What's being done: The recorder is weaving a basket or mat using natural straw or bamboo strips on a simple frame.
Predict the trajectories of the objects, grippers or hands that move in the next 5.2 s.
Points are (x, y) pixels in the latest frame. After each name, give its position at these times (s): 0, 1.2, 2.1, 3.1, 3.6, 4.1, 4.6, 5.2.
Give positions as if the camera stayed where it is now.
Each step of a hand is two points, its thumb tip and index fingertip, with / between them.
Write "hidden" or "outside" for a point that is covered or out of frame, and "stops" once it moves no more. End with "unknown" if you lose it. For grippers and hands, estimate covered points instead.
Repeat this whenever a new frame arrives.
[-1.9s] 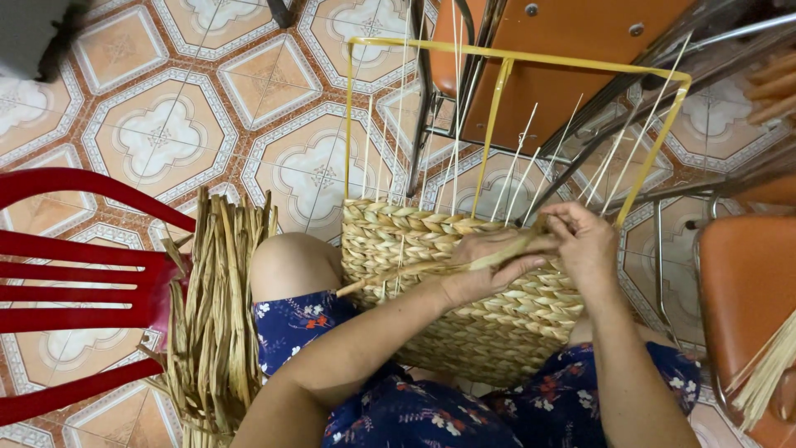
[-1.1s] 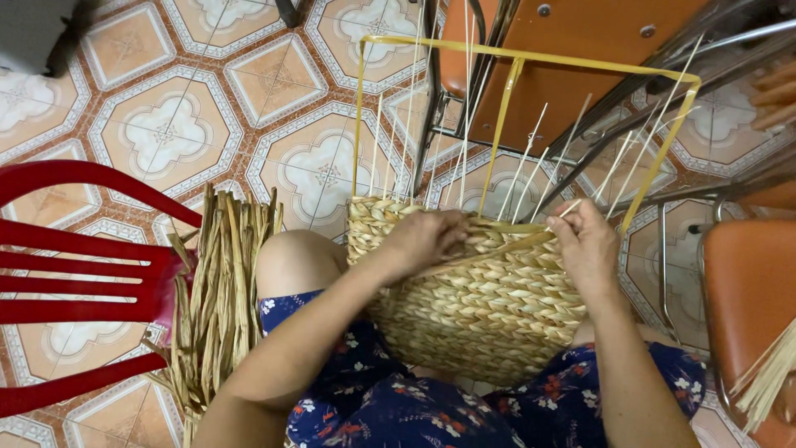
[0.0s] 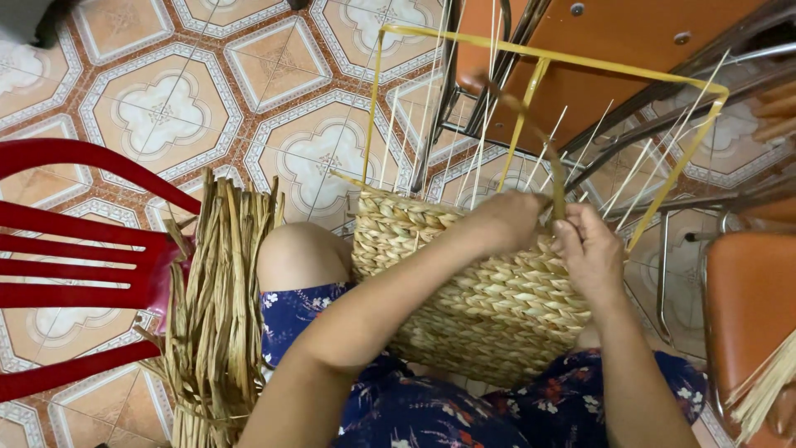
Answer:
woven straw panel on yellow frame: (491, 255) (496, 239) (492, 234) (494, 237) (498, 236) (492, 232) (495, 236) (499, 237)
dried straw strand: (532, 124) (515, 215) (543, 251) (493, 204) (600, 137) (484, 214) (499, 219) (537, 121)
left hand: (542, 233)/(529, 229) (496, 216)/(495, 223) (534, 240)/(542, 226) (486, 222)/(474, 220) (524, 205)/(526, 197) (465, 205)/(456, 206) (483, 235)/(474, 207) (500, 222)/(499, 179)
right hand: (561, 221)/(556, 220) (535, 234)/(533, 218) (539, 209)/(525, 212) (513, 231)/(511, 220) (540, 216)/(538, 211) (516, 227)/(510, 214) (547, 207)/(539, 212) (521, 203)/(531, 192)

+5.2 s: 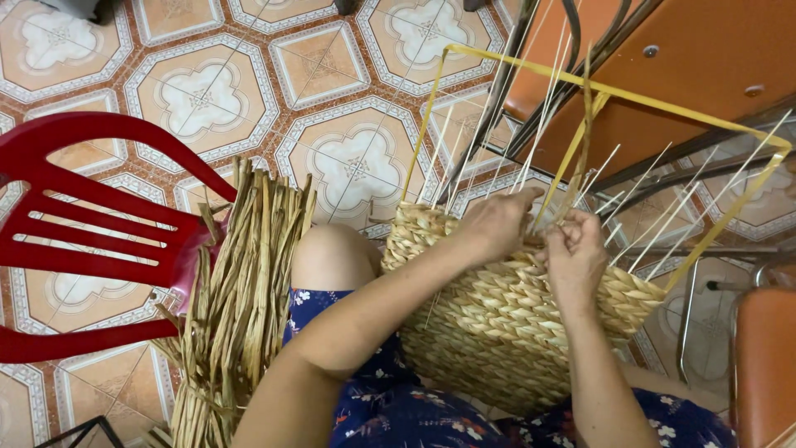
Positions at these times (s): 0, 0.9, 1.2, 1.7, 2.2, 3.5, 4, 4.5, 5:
woven straw panel on yellow frame: (529, 255) (519, 255) (517, 267) (504, 273) (506, 274) (535, 259) (537, 258) (534, 269) (522, 263)
dried straw strand: (585, 143) (495, 253) (495, 253) (495, 253) (495, 253) hidden hidden hidden hidden
long dried straw strand: hidden hidden hidden hidden (146, 275) (366, 212) (372, 205) (369, 188) (341, 211)
left hand: (532, 240)/(534, 196) (403, 196)/(409, 184) (256, 187)/(252, 178) (279, 244)/(261, 249) (126, 199)/(151, 196) (533, 227)/(530, 215) (540, 224)/(537, 222) (545, 265)/(533, 221) (488, 204)/(483, 189)
right hand: (555, 223)/(565, 213) (617, 265)/(613, 250) (553, 265)/(558, 239) (535, 270)/(536, 248) (538, 266)/(540, 241) (555, 233)/(556, 223) (553, 233)/(552, 224) (559, 240)/(553, 225) (515, 231)/(516, 227)

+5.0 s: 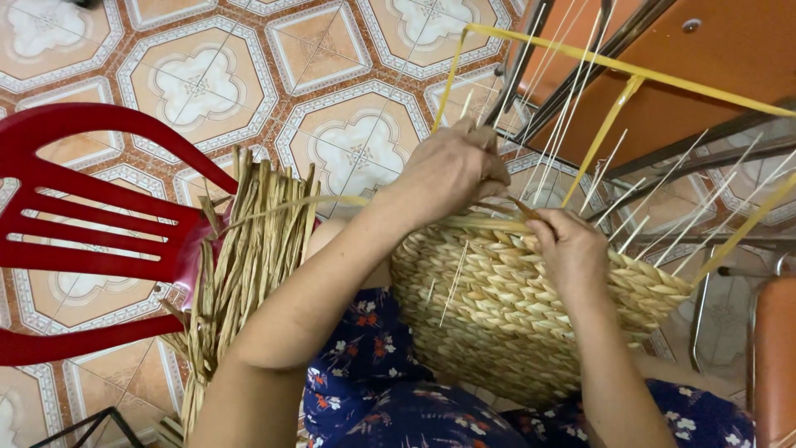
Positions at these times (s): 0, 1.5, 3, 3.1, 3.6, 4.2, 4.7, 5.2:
long dried straw strand: (348, 200) (359, 214) (354, 186) (300, 210) (376, 212) (366, 209) (377, 215) (387, 221)
left hand: (506, 195)/(500, 179) (497, 238)/(524, 207) (511, 173)/(534, 179) (502, 164)/(535, 173) (471, 210)/(467, 192) (495, 253)/(475, 217) (490, 217)/(478, 197) (517, 204)/(507, 201)
right hand: (528, 222)/(528, 219) (548, 209)/(548, 204) (540, 207)/(534, 200) (539, 208)/(534, 191) (523, 212)/(523, 205) (556, 208)/(553, 199) (499, 225)/(499, 204) (528, 214)/(525, 208)

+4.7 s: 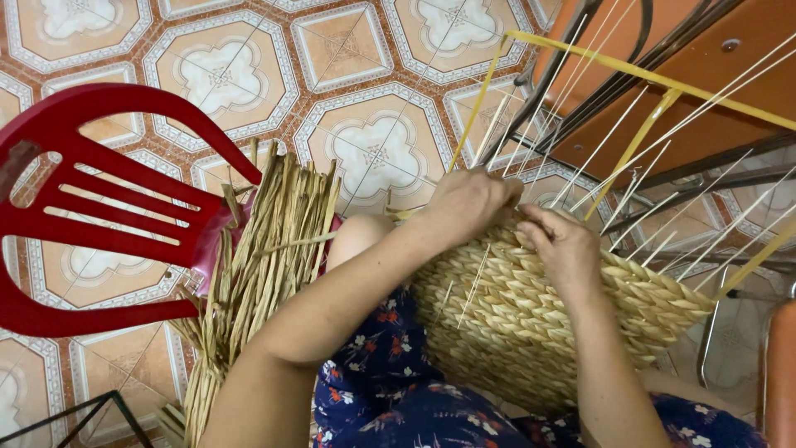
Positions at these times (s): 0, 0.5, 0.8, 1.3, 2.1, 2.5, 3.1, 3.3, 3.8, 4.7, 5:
woven straw panel on yellow frame: (547, 271) (551, 268) (542, 273) (546, 273) (537, 279) (540, 278) (538, 284) (538, 286) (560, 269) (555, 261) (557, 262)
long dried straw strand: (398, 214) (406, 220) (405, 229) (409, 231) (430, 139) (379, 149) (327, 238) (332, 198) (360, 183) (337, 207) (346, 219)
left hand: (510, 222)/(499, 201) (537, 211)/(527, 207) (522, 257)/(534, 246) (499, 243)/(508, 203) (502, 206)/(507, 191) (490, 147)/(515, 164) (467, 213)/(463, 212) (481, 203)/(456, 184) (482, 215)/(471, 204) (489, 232)/(485, 223) (468, 210)/(460, 195)
right hand: (517, 231)/(519, 210) (547, 221)/(543, 216) (527, 217)/(524, 212) (535, 207)/(537, 203) (527, 210)/(530, 204) (522, 203)/(517, 198) (510, 205)/(515, 210) (512, 206)/(517, 212) (483, 223)/(486, 211) (496, 206)/(494, 199) (487, 221)/(487, 208)

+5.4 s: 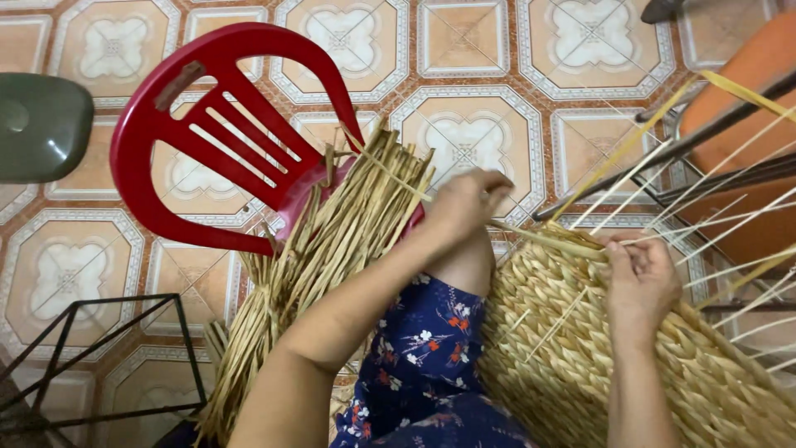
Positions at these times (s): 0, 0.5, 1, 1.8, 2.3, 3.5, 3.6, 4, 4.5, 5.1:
woven straw panel on yellow frame: (665, 333) (662, 326) (668, 330) (674, 330) (679, 328) (688, 337) (684, 335) (671, 324) (670, 324) (681, 332)
long dried straw strand: (485, 221) (459, 212) (450, 207) (440, 203) (442, 203) (445, 205) (448, 195) (575, 124) (623, 106) (491, 177)
pale dried straw strand: hidden hidden (363, 93) (454, 197) (457, 196) (453, 195) (452, 194) (447, 192) (447, 195) (441, 200)
left hand: (508, 192)/(507, 185) (382, 171)/(363, 170) (363, 90)/(363, 80) (596, 256)/(608, 240) (598, 253)/(604, 243) (571, 247)/(577, 234) (576, 253)/(580, 228) (595, 233)/(583, 218) (591, 258)/(589, 251) (554, 229)/(555, 215)
right hand: (611, 242)/(616, 240) (607, 243)/(609, 240) (612, 241)/(614, 239) (611, 264)/(617, 264) (608, 275)/(614, 273) (658, 244)/(648, 245) (616, 248)/(611, 235) (593, 234)/(594, 233) (602, 234)/(598, 227) (632, 231)/(623, 231)

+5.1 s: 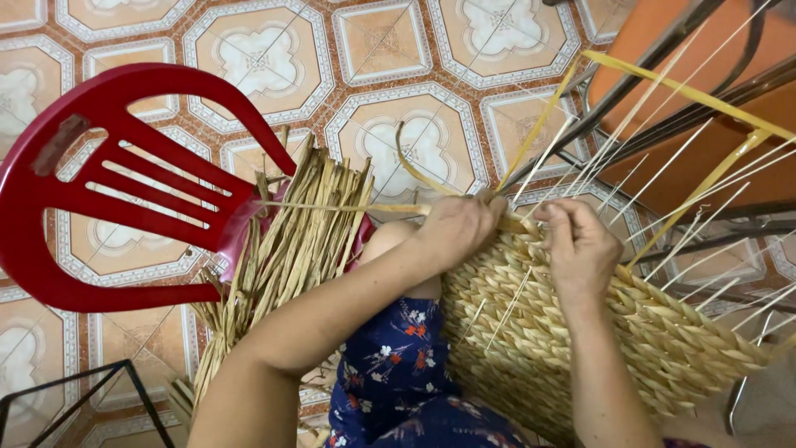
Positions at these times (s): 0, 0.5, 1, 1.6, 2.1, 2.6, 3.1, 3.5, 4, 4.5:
woven straw panel on yellow frame: (616, 289) (600, 277) (611, 280) (610, 280) (608, 282) (609, 280) (609, 286) (599, 275) (589, 262) (611, 278)
long dried straw strand: (423, 177) (412, 166) (409, 177) (393, 211) (433, 217) (387, 169) (536, 87) (529, 61) (437, 127) hidden
pale dried straw strand: (379, 208) (398, 168) (404, 155) (388, 175) (378, 174) (362, 182) (373, 212) (374, 221) (387, 228) (432, 225)
left hand: (491, 215)/(489, 202) (498, 214)/(490, 205) (517, 181)/(512, 184) (495, 169)/(482, 148) (464, 188)/(463, 170) (471, 206)/(467, 191) (490, 202)/(487, 190) (481, 168)/(489, 162) (406, 156)/(411, 159) (385, 148)/(400, 153)
right hand: (557, 204)/(550, 206) (508, 201)/(507, 202) (531, 203)/(526, 193) (500, 207)/(505, 192) (520, 192)/(530, 197) (504, 201)/(500, 192) (514, 190)/(523, 184) (488, 189)/(485, 176) (478, 194)/(478, 183) (472, 182)/(467, 172)

